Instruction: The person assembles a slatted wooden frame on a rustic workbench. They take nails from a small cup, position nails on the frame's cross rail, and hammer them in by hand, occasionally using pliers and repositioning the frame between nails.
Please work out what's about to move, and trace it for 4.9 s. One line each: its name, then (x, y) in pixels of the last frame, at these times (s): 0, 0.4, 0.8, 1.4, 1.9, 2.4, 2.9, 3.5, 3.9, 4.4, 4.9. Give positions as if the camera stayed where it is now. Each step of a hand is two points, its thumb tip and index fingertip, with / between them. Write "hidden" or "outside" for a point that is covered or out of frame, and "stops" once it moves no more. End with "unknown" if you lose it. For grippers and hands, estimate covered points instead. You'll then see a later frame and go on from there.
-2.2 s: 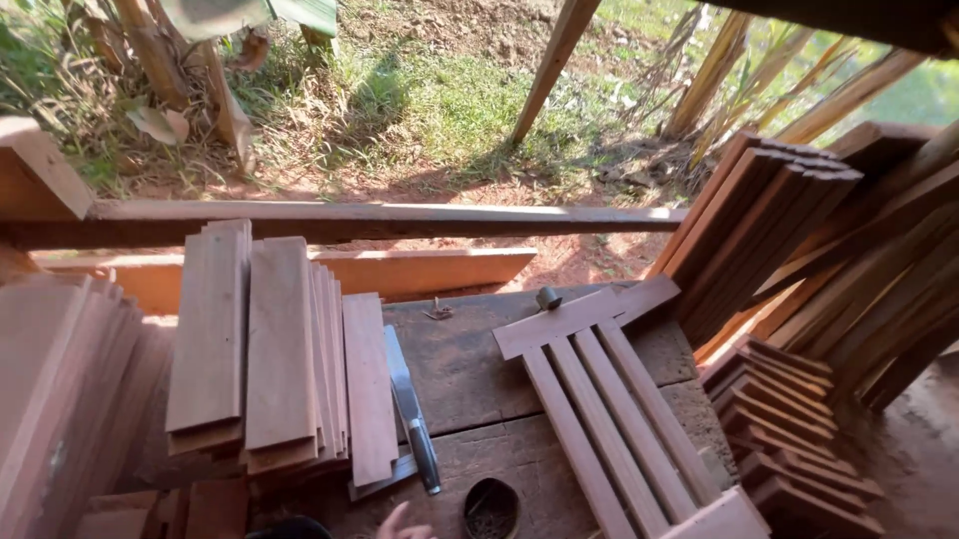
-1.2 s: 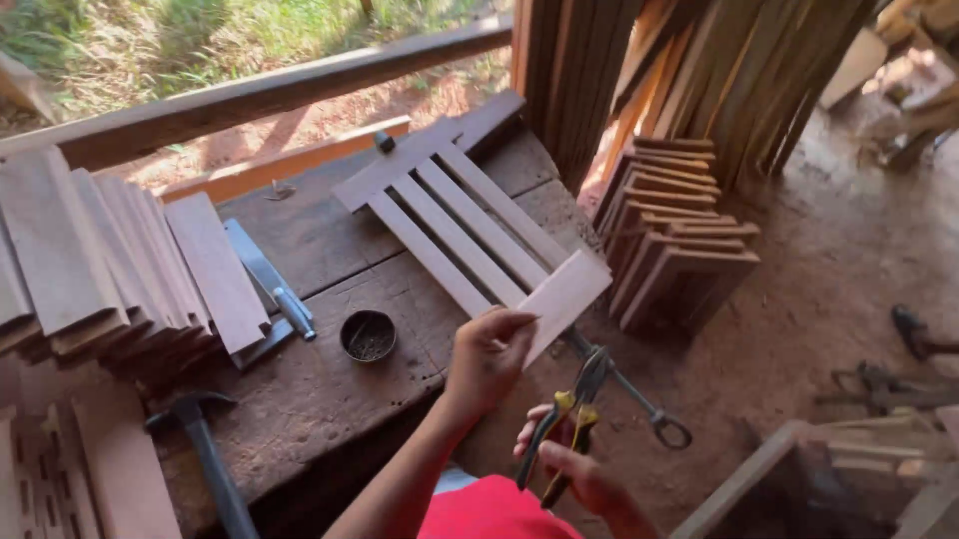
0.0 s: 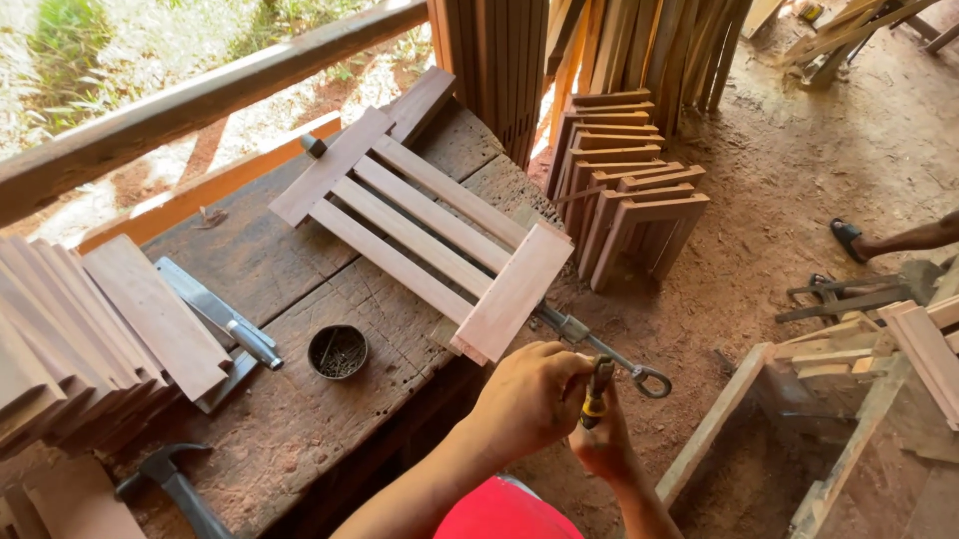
yellow and black pliers: (595, 397) (573, 385) (531, 381) (490, 357) (553, 387) (555, 406) (552, 414) (542, 407) (513, 406) (558, 432) (581, 506)
left hand: (583, 380)/(586, 384) (565, 378)/(569, 372) (502, 380)/(511, 364) (466, 364)/(463, 357) (519, 374)/(521, 374) (546, 430)/(545, 417) (542, 436)/(544, 423) (527, 420)/(533, 406) (511, 402)/(504, 376) (556, 411)/(546, 408) (565, 471)/(564, 479)
right hand: (572, 412)/(571, 368) (559, 401)/(558, 353) (520, 395)/(518, 357) (484, 386)/(482, 331) (513, 408)/(534, 351) (529, 406)/(547, 370) (523, 404)/(543, 372) (535, 421)/(530, 382) (500, 438)/(506, 387) (544, 453)/(553, 430) (577, 531)/(583, 509)

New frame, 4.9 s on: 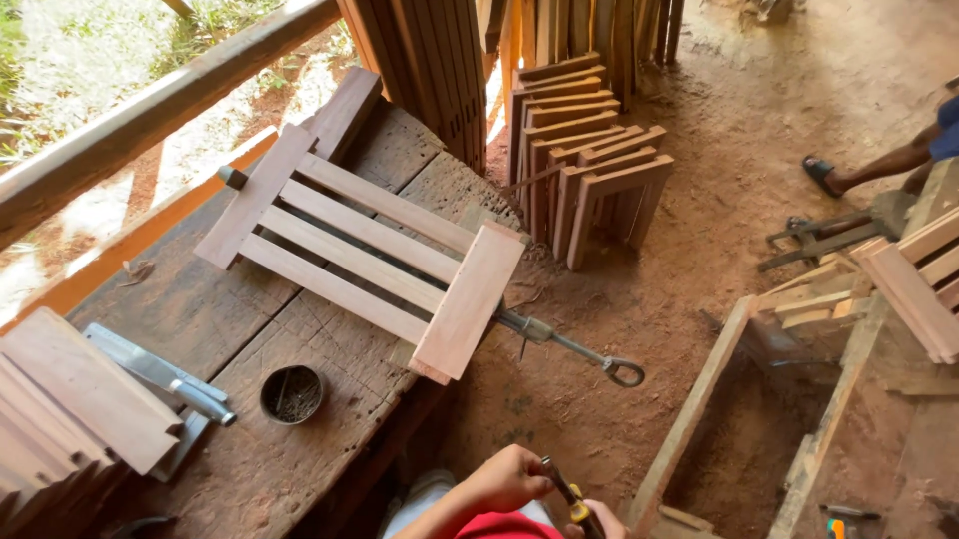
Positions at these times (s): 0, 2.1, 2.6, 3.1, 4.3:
yellow and black pliers: (574, 506) (365, 389) (356, 374) stops
claw hammer: (138, 529) (138, 529) (253, 405) (353, 298) (415, 234)
right hand: (575, 529)/(578, 507) (395, 429)/(394, 391) (387, 424)/(384, 411) (325, 367)/(315, 346) (421, 265)/(432, 276)

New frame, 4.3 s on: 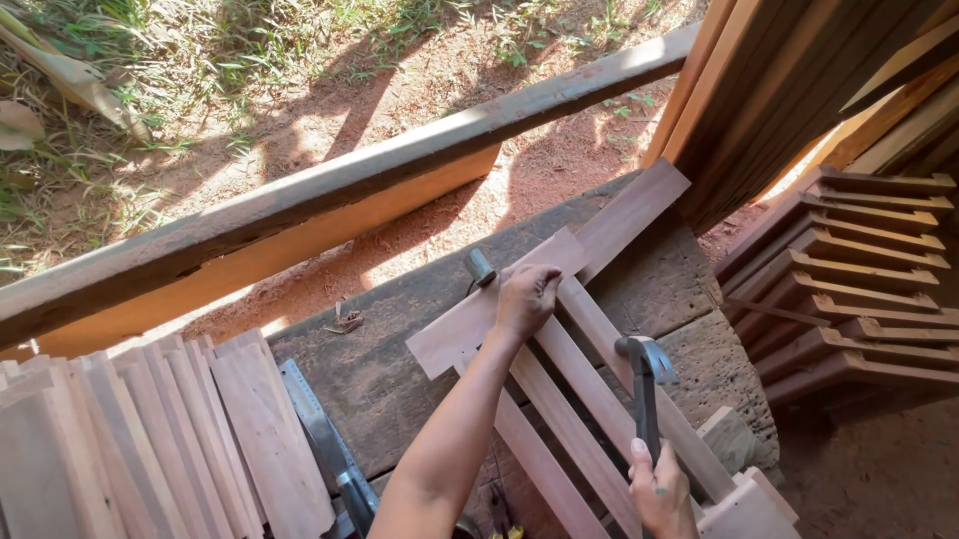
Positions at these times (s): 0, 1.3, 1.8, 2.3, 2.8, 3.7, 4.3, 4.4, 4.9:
claw hammer: (644, 397) (648, 408) (648, 407) (656, 405) (662, 408) (613, 342) (630, 345) (627, 345) (626, 329)
left hand: (557, 281)/(558, 277) (559, 278)/(560, 278) (561, 277)/(559, 278) (557, 281)/(556, 281) (558, 286)/(561, 287) (559, 288)/(563, 288) (549, 273)/(559, 265) (542, 274)/(541, 244) (554, 264)/(547, 251)
right hand: (639, 451)/(640, 461) (642, 455)/(639, 467) (643, 454)/(638, 463) (654, 453)/(643, 457) (661, 456)/(653, 466) (609, 379)/(612, 358) (628, 389)/(630, 376) (626, 389)/(628, 379) (617, 371)/(621, 355)

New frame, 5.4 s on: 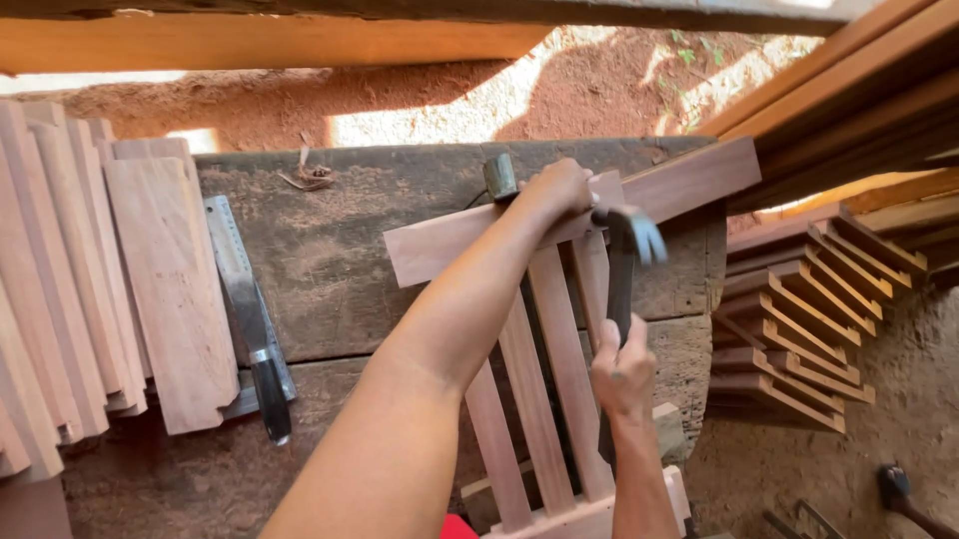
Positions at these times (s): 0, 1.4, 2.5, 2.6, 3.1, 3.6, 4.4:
claw hammer: (620, 281) (628, 297) outside outside outside outside (360, 409)
left hand: (600, 195)/(589, 189) (589, 203)/(582, 210) (311, 533)/(318, 526) (310, 518)/(316, 512) (354, 473)/(350, 466) (356, 475)/(353, 471) (264, 484)/(279, 478)
right hand: (612, 340)/(622, 329) (608, 346)/(613, 344) outside outside outside outside (337, 455)/(368, 408)

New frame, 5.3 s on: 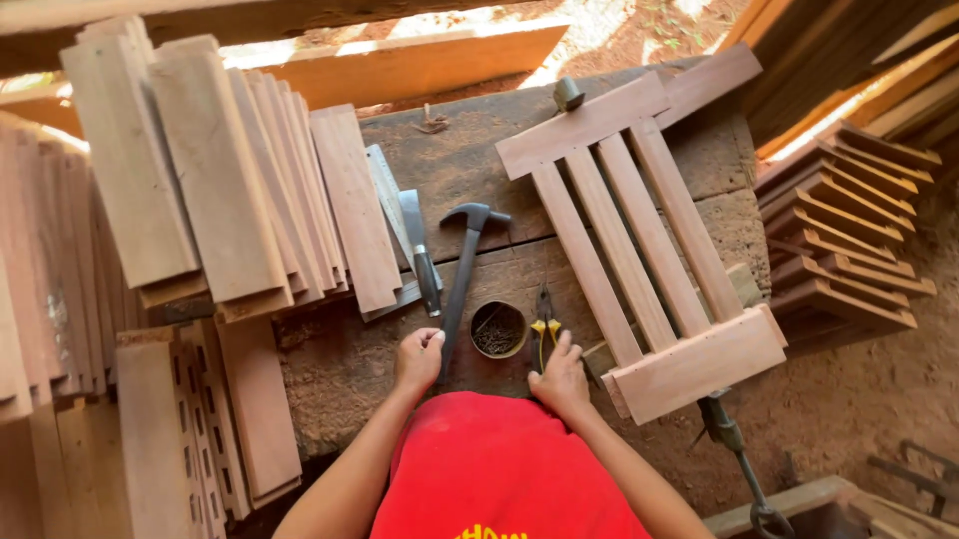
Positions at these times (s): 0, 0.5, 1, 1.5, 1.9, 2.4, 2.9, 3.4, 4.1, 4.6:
yellow and black pliers: (545, 329) (589, 336) (627, 322) (627, 339) (647, 361) (664, 401) (660, 403) (653, 399) (563, 364) (545, 379)
small nail: hidden (524, 281) (606, 295) (612, 309) hidden hidden hidden hidden hidden hidden
left hand: (441, 333)/(443, 330) (517, 286)/(527, 277) (592, 305)/(605, 302) (600, 324)/(612, 324) (635, 357)/(643, 348) (670, 424)/(676, 415) (659, 427)/(668, 419) (657, 420)/(662, 413) (569, 352)/(558, 353) (524, 366)/(527, 371)
right hand: (532, 372)/(569, 332) (574, 372)/(553, 347) (594, 368)/(597, 322) (593, 367)/(596, 338) (609, 379)/(623, 346) (628, 385)/(674, 356) (619, 387)/(673, 358) (621, 387)/(658, 356) (556, 389)/(553, 384) (542, 403)/(549, 398)

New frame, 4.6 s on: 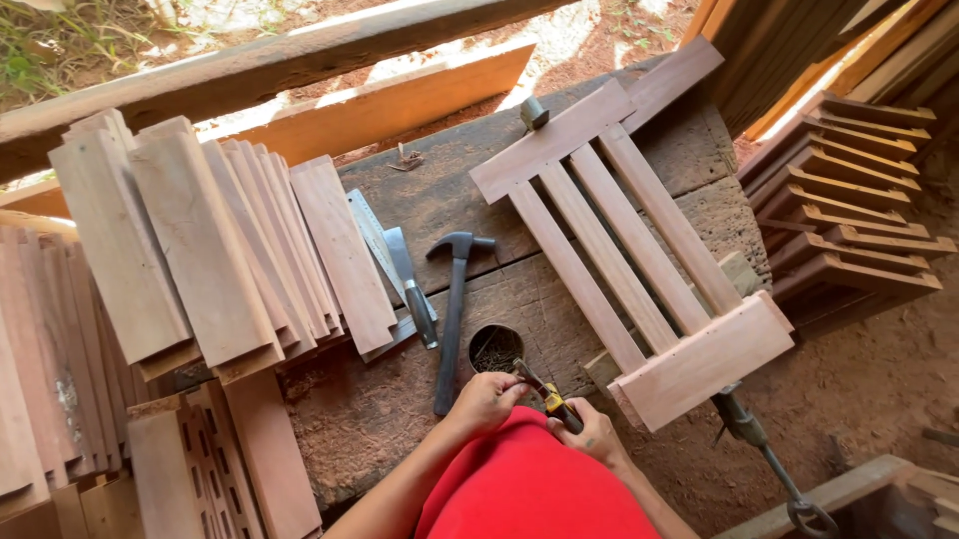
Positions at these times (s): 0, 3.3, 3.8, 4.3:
yellow and black pliers: (550, 398) (550, 316) stops
claw hammer: (454, 308) hidden hidden (663, 272)
left hand: (522, 390)/(526, 394) (571, 157)/(571, 153) stops

